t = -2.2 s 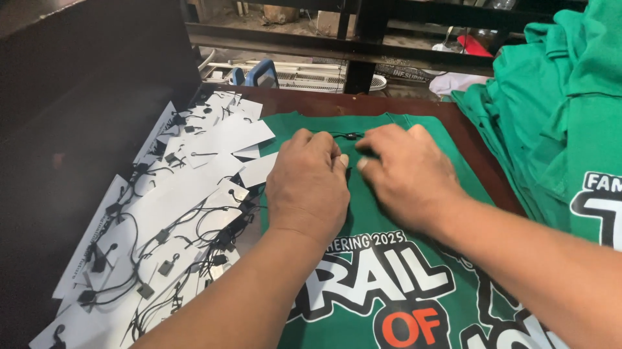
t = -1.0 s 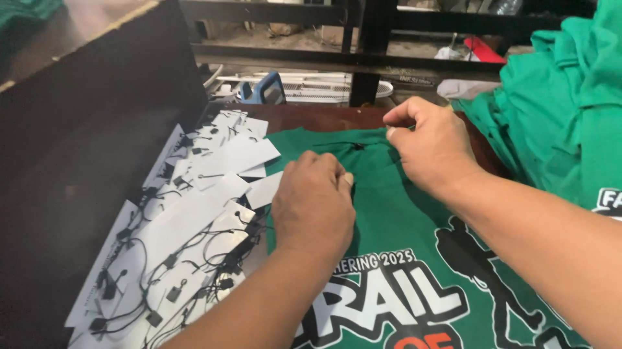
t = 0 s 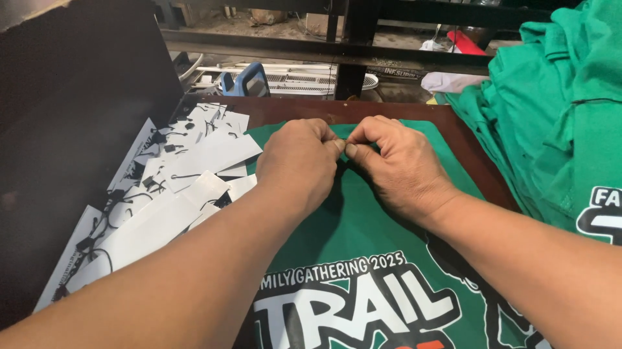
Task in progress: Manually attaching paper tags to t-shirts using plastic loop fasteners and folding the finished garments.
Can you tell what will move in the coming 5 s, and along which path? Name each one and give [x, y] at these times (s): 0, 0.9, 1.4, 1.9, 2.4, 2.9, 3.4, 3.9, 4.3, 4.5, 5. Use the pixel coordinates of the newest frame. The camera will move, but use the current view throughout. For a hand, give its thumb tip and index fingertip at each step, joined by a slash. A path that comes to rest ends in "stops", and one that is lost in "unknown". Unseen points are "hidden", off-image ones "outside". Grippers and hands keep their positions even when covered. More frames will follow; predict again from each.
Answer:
left hand: [327, 143]/[336, 153] [331, 142]/[333, 146] [339, 137]/[337, 140] [333, 133]/[333, 136] [330, 135]/[330, 142] [323, 127]/[326, 136] [327, 130]/[330, 139] [322, 130]/[325, 137] stops
right hand: [347, 148]/[350, 154] [347, 141]/[350, 140] [353, 137]/[357, 133] [356, 142]/[356, 143] stops

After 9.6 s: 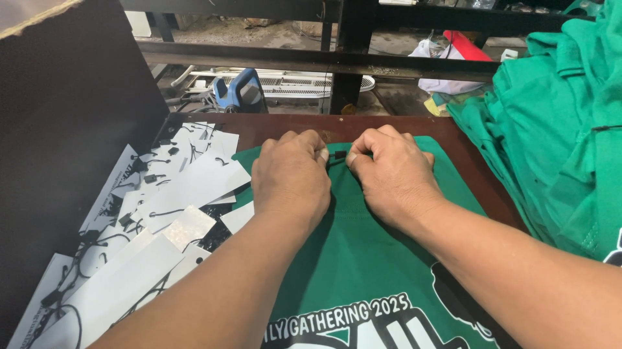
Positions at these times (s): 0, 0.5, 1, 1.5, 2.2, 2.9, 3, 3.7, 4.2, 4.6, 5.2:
white paper tag with black loop fastener: [242, 214] [242, 214] [241, 214] [241, 214] [240, 213] [234, 213] hidden hidden hidden hidden [318, 189]

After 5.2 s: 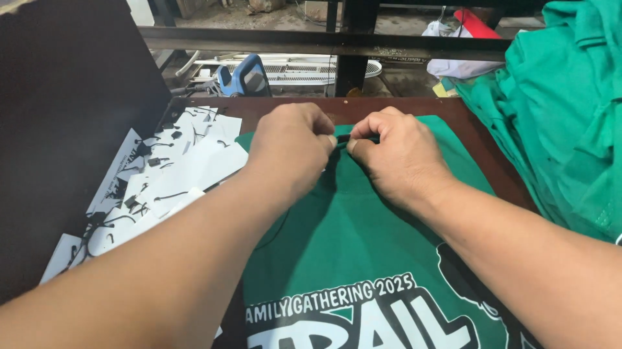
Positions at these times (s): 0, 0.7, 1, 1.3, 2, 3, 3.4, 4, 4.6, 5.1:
white paper tag with black loop fastener: [323, 171] [322, 169] hidden hidden hidden [304, 170] [329, 162] [328, 162] [326, 162] hidden
left hand: [323, 139]/[327, 133] [323, 136]/[323, 138] [323, 136]/[325, 139] [327, 136]/[331, 138] [326, 132]/[331, 134] [324, 113]/[325, 116] [327, 129]/[327, 134] [324, 132]/[326, 138] [326, 129]/[329, 133] [333, 127]/[334, 139]
right hand: [356, 146]/[352, 145] [354, 144]/[354, 148] [357, 142]/[355, 147] [356, 142]/[354, 147] [382, 144]/[363, 137] [368, 151]/[358, 142] [364, 147]/[361, 146] [363, 146]/[362, 148] stops

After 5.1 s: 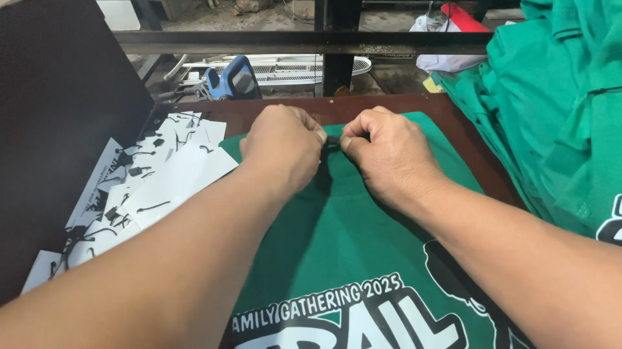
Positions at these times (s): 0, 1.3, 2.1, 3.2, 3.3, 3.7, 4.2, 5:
white paper tag with black loop fastener: hidden hidden hidden [325, 169] [326, 169] [331, 168] [333, 168] [288, 190]
left hand: [317, 128]/[319, 139] [304, 141]/[318, 150] [308, 138]/[321, 145] [314, 142]/[321, 148] [315, 142]/[322, 148] [309, 134]/[322, 140] [309, 136]/[320, 138] [318, 132]/[326, 134]

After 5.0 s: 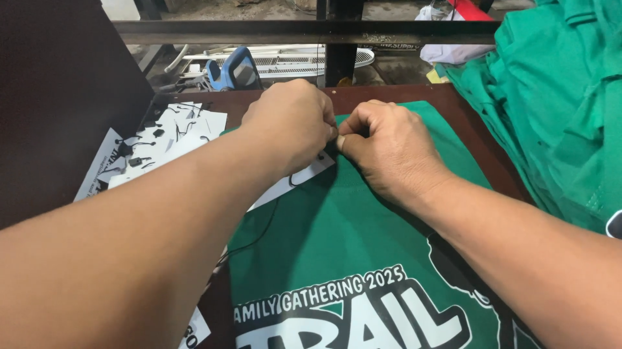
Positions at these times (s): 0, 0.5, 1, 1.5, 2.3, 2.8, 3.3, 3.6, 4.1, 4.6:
white paper tag with black loop fastener: [290, 182] [290, 182] [284, 181] [316, 168] [325, 165] [287, 184] stops
left hand: [320, 123]/[327, 125] [323, 124]/[327, 130] [306, 114]/[314, 113] [308, 133]/[313, 136] [322, 122]/[323, 130] [325, 124]/[329, 123] [326, 127]/[327, 137] [325, 132]/[330, 137] [301, 98]/[316, 106] [309, 123]/[312, 133]
right hand: [345, 142]/[346, 142] [349, 142]/[348, 133] [352, 141]/[348, 131] [347, 138]/[346, 141] [347, 134]/[343, 139] [348, 135]/[346, 138] [350, 135]/[346, 130] [337, 137]/[337, 136] [338, 138]/[336, 140] [337, 139]/[335, 141]

